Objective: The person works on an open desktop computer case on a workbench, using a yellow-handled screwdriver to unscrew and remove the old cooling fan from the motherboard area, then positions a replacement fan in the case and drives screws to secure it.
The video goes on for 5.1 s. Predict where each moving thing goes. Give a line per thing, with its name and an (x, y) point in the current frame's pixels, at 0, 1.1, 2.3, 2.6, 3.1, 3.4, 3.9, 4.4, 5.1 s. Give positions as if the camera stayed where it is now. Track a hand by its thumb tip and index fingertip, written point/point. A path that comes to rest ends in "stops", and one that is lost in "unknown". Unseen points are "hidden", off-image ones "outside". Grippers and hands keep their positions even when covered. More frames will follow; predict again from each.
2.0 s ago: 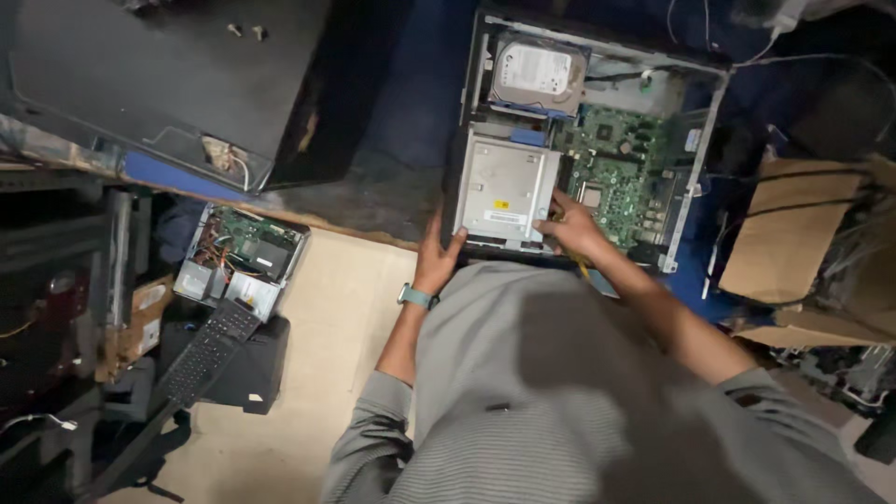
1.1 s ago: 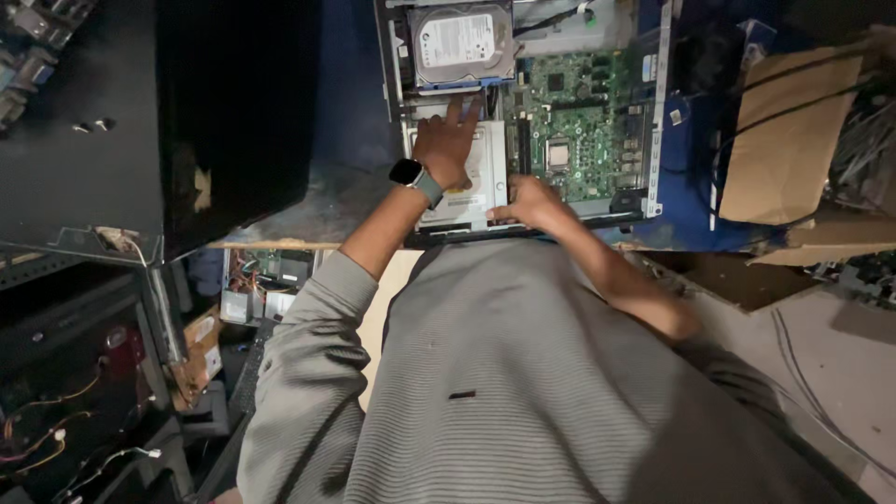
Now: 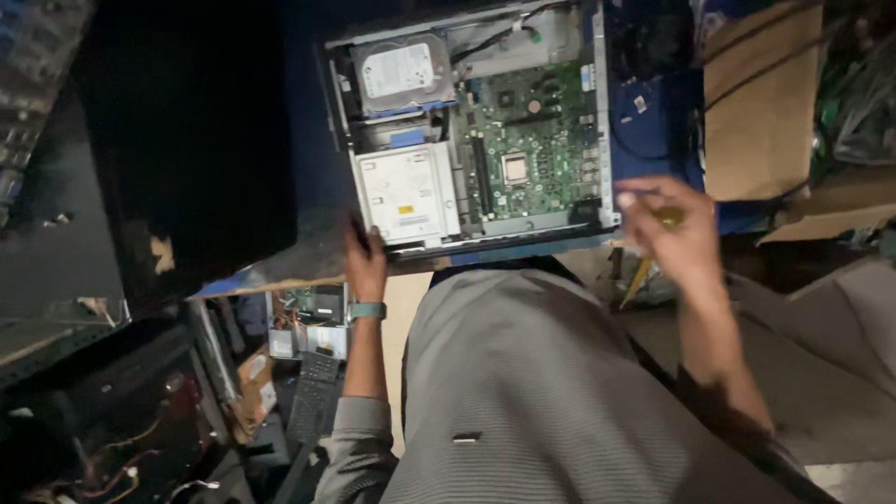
open desktop computer case: (473, 133) (522, 123) (469, 96) (472, 76) (498, 60) (510, 73) (521, 71) stops
long yellow-handled screwdriver: (644, 269) (843, 187) (657, 222) (670, 209) (666, 189) (670, 188) (675, 179) (672, 193) (697, 233)
left hand: (374, 228)/(346, 215) (430, 208)/(411, 208) (342, 190)/(338, 189) (349, 165)/(346, 168) (380, 144)/(374, 155) (395, 148)/(393, 161) (396, 149)/(399, 170) (395, 152)/(394, 171) (373, 194)/(377, 201)
right hand: (623, 198)/(621, 187) outside (602, 156)/(609, 155) (615, 142)/(622, 144) (631, 169)/(637, 169) (639, 172)/(642, 167) (643, 172)/(647, 176) (642, 186)/(646, 194) (662, 173)/(672, 186)

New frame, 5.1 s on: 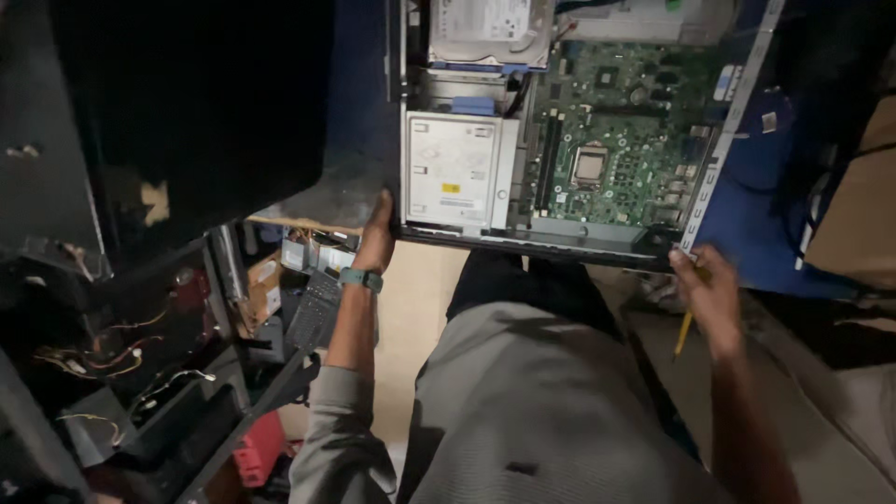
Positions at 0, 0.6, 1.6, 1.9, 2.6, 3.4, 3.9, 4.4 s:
open desktop computer case: (560, 109) (544, 117) (526, 121) (525, 125) (530, 123) (494, 134) stops
long yellow-handled screwdriver: (686, 325) (605, 365) (579, 365) (585, 364) (590, 364) (644, 437) (435, 378) (428, 358)
left hand: (385, 194)/(390, 193) (327, 215)/(330, 182) (306, 118)/(295, 84) (301, 122)/(277, 83) (287, 145)/(305, 113) (344, 229)/(340, 208) (368, 230)/(363, 208) (367, 225)/(362, 202)
right hand: (675, 254)/(680, 269) (612, 285)/(621, 301) (586, 289)/(596, 303) (594, 286)/(605, 299) (594, 285)/(605, 300) outside (465, 409)/(479, 428) (456, 383)/(464, 405)

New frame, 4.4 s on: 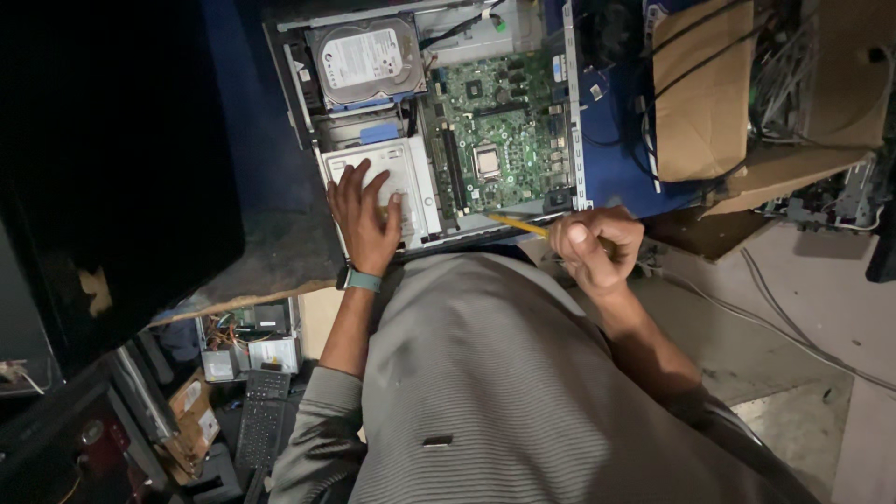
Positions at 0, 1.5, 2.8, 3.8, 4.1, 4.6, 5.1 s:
long yellow-handled screwdriver: (539, 231) (526, 243) (556, 293) (742, 218) (766, 247) (765, 214) (744, 182)
left hand: (395, 197)/(385, 176) (436, 220)/(427, 189) (536, 267)/(534, 256) (522, 238)/(515, 220) (519, 235)/(517, 226) (546, 220)/(541, 213) (547, 205)/(538, 203)
right hand: (579, 228)/(584, 256) (569, 244)/(555, 261) (528, 293)/(544, 300) (809, 211)/(819, 234) (857, 280)/(848, 281) (820, 237)/(817, 258) (766, 200)/(777, 216)

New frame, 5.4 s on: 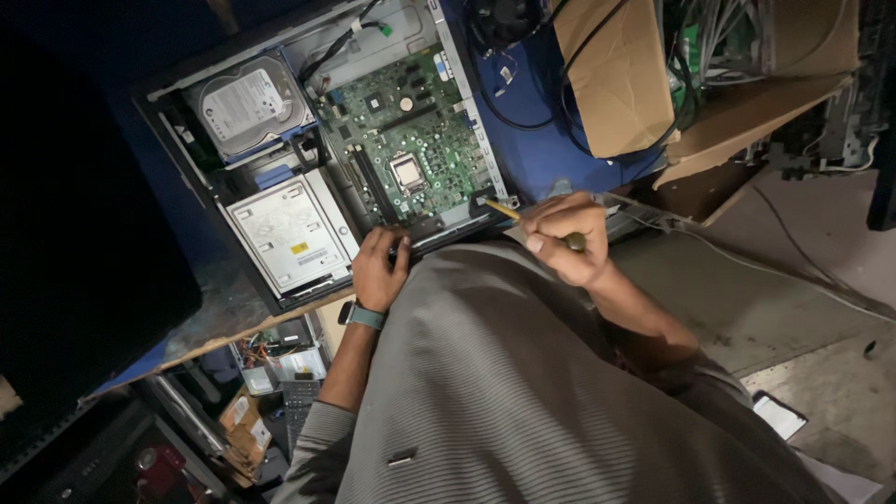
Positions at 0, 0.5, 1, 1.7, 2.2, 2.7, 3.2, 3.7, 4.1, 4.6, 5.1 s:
long yellow-handled screwdriver: (521, 218) (519, 227) (508, 213) (504, 224) (508, 243) (506, 247) (274, 204) (277, 148) (238, 207) (195, 225) (279, 319)
left hand: (404, 239)/(402, 234) (403, 241)/(401, 237) (401, 242)/(398, 237) (403, 241)/(401, 237) (404, 245)/(401, 241) (401, 247)/(403, 240) (299, 186)/(324, 142) (310, 145)/(326, 117) (278, 216)/(257, 132) (228, 278)/(234, 193) (344, 346)/(359, 310)
right hand: (535, 242)/(569, 252) (501, 249)/(539, 240) (549, 217)/(535, 239) (519, 268)/(537, 270) (497, 255)/(537, 264) (517, 247)/(560, 256) (395, 330)/(403, 321) (438, 242)/(427, 248) (462, 216)/(453, 221) (483, 206)/(474, 206) (497, 108)/(509, 90)

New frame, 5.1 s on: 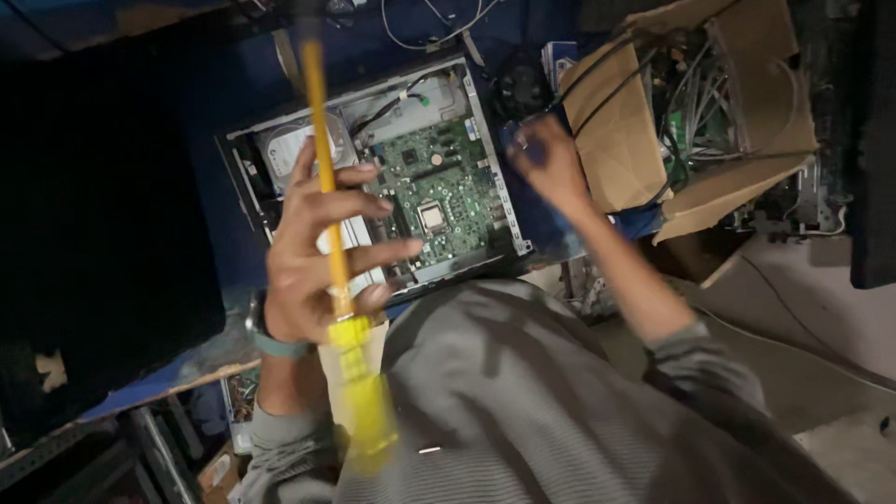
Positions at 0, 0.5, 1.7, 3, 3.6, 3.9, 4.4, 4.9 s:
long yellow-handled screwdriver: (337, 252) (334, 232) (370, 242) (357, 219) (362, 246) (355, 257) (324, 220) (299, 175)
black CPU cooling fan with heatsink: (519, 88) (517, 64) (449, 247) (470, 219) (492, 204) (464, 220) (433, 199) (407, 167)
left hand: (388, 283)/(403, 255) (344, 261)/(362, 238) (422, 260)/(384, 199) (370, 217)/(377, 186) (378, 241)/(389, 224) (383, 250)/(385, 231) (352, 227)/(355, 212) (325, 191)/(331, 181)
right hand: (514, 151)/(524, 138) (500, 88)/(540, 43) (457, 282)/(443, 212) (482, 262)/(496, 172) (502, 243)/(518, 168) (480, 245)/(470, 181) (455, 230)/(440, 162) (426, 207)/(415, 135)

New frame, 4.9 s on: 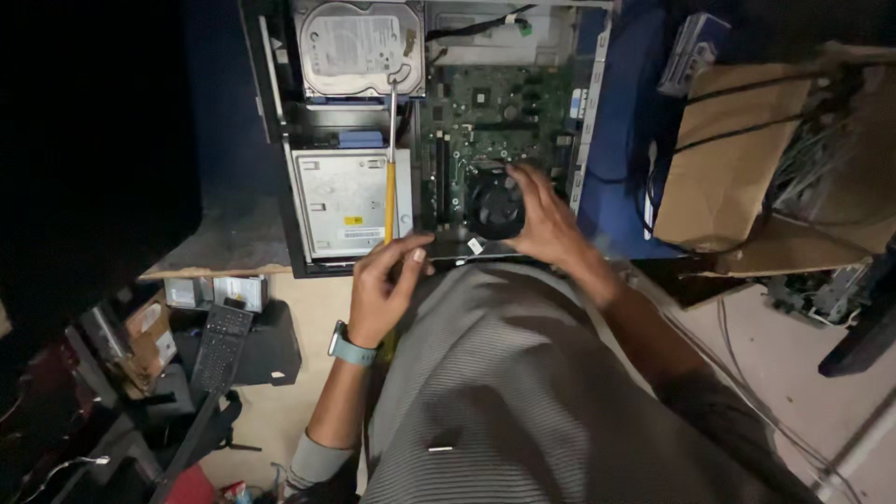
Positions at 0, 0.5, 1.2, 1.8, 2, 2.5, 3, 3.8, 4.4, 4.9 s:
long yellow-handled screwdriver: (391, 217) (381, 194) (375, 174) (381, 154) (385, 150) (391, 133) (387, 132) (388, 130) (391, 127) (431, 118)
black CPU cooling fan with heatsink: (494, 204) (486, 176) (479, 159) (482, 143) (483, 133) (485, 119) (481, 116) (481, 119) (480, 122) (507, 166)
left hand: (419, 250)/(427, 235) (412, 225)/(419, 214) (404, 205)/(413, 192) (411, 186)/(419, 176) (415, 179)/(421, 169) (421, 161)/(428, 150) (418, 160)/(425, 149) (419, 160)/(428, 149) (421, 159)/(430, 146) (467, 162)/(478, 148)
right hand: (494, 244)/(514, 166) (487, 224)/(504, 143) (490, 206)/(493, 130) (495, 200)/(496, 125) (493, 192)/(495, 118) (490, 184)/(494, 106) (483, 182)/(492, 104) (490, 183)/(492, 107) (489, 186)/(495, 106) (524, 240)/(556, 198)

